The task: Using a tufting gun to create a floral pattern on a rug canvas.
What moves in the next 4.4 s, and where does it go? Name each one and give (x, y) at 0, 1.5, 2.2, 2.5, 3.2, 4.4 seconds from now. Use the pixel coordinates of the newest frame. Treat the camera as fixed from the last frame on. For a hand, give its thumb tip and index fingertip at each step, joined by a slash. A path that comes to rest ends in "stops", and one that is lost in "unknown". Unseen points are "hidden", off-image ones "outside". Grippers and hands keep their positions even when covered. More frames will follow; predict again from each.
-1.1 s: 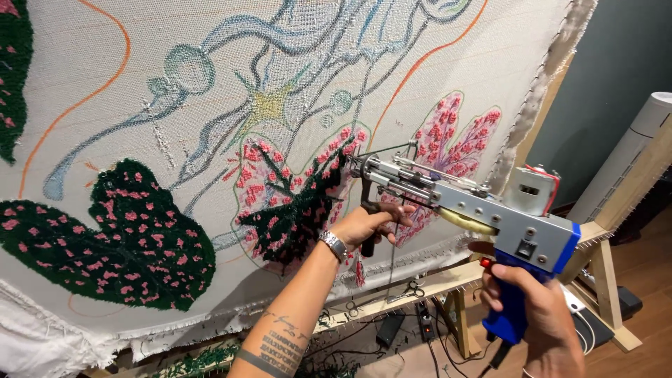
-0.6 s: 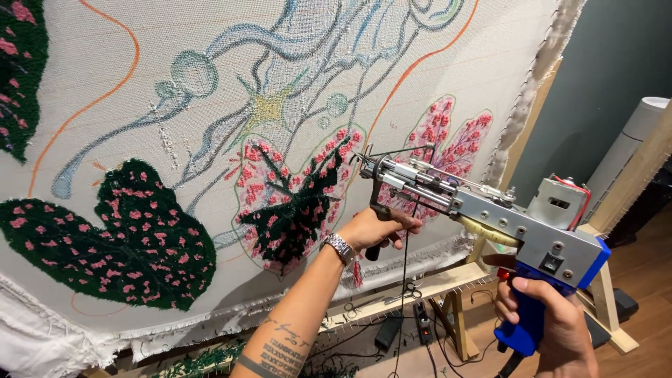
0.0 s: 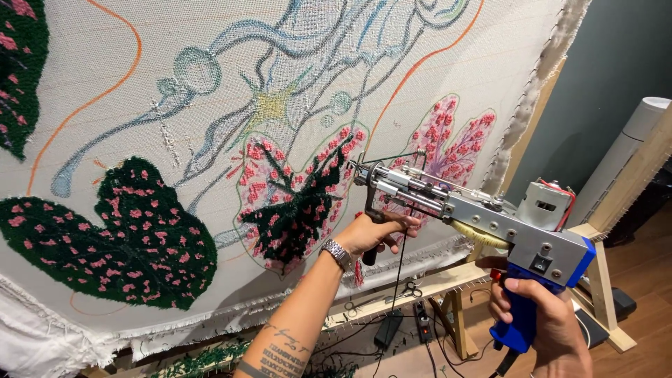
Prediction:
blue and silver tufting gun: (504, 231) (440, 214) (434, 208) (461, 216) (502, 224) (508, 230)
left hand: (404, 223)/(416, 223) (378, 200)/(382, 204) (378, 187)/(381, 191) (384, 208)/(387, 203) (407, 212)/(413, 213) (371, 216)/(372, 211)
right hand: (511, 282)/(499, 273) (432, 253)/(425, 244) (430, 246)/(426, 242) (459, 260)/(457, 251) (509, 277)/(497, 256) (514, 280)/(509, 265)

